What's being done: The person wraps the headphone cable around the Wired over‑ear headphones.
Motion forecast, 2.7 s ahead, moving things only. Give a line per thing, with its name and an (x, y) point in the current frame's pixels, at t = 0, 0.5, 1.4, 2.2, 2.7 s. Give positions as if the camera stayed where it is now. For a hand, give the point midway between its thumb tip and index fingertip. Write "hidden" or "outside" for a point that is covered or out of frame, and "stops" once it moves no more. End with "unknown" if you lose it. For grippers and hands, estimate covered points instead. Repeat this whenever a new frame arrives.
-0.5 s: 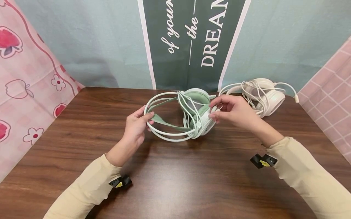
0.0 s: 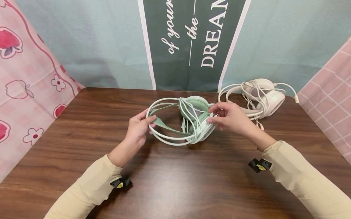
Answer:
mint green wired over-ear headphones: (185, 120) (185, 119) (184, 117) (197, 105) (198, 103)
left hand: (157, 112) (157, 111) (156, 112) (174, 103) (172, 97)
right hand: (212, 118) (210, 119) (205, 116) (225, 109) (226, 110)

